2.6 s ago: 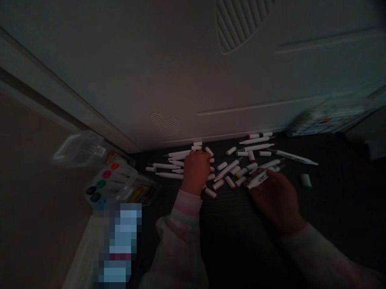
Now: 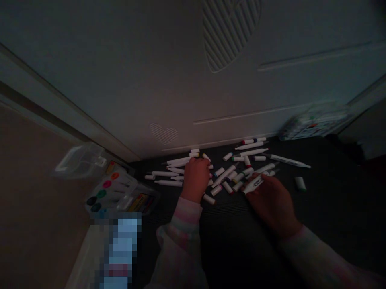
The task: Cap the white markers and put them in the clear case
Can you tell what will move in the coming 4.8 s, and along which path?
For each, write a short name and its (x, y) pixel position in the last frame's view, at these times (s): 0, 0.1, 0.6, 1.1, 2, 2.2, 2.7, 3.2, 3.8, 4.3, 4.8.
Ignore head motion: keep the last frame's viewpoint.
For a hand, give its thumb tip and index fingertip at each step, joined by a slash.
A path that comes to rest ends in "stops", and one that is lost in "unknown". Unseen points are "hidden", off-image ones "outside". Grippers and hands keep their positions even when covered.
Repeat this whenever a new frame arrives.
white marker cap with dark blue end: hidden hidden hidden hidden hidden hidden (210, 162) (215, 170) (218, 172) stops
left hand: (206, 168)/(209, 168) (206, 168)/(209, 168) (207, 168)/(210, 168) (207, 168)/(210, 165) (207, 162)/(211, 152) (208, 162)/(210, 150) (211, 166)/(214, 158) (218, 172)/(217, 170) (221, 175)/(220, 174) (225, 175)/(225, 174) (226, 176)/(224, 176)

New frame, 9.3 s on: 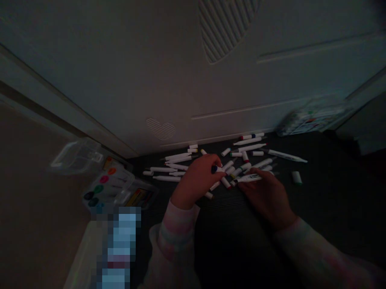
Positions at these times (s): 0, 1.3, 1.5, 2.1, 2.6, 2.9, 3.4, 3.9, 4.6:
white marker cap with dark blue end: (217, 169) (215, 166) (202, 159) (203, 160) (203, 159) (201, 159) (199, 162) stops
left hand: (223, 174)/(221, 171) (216, 170)/(218, 168) (205, 162)/(207, 159) (204, 163)/(205, 159) (202, 162)/(204, 159) (201, 162)/(203, 158) (194, 158)/(196, 154) (187, 159)/(187, 153) (177, 156)/(168, 151)

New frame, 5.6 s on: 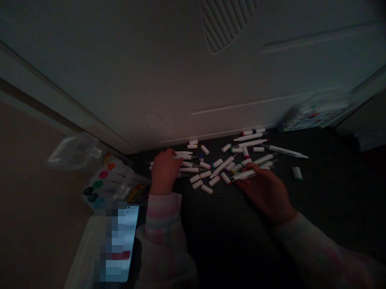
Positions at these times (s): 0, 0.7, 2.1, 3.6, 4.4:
white dual-tip marker: (249, 173) (249, 173) (248, 172) (252, 182) (250, 178)
white marker cap with blue end: hidden hidden (217, 169) (210, 188) (213, 191)
left hand: (180, 159)/(176, 157) (192, 179)/(192, 180) (222, 173)/(219, 171) (208, 187)/(211, 185) (211, 189)/(213, 188)
right hand: (253, 169)/(252, 166) (253, 168)/(253, 166) (253, 164)/(254, 169) (250, 186)/(247, 180) (253, 173)/(251, 175)

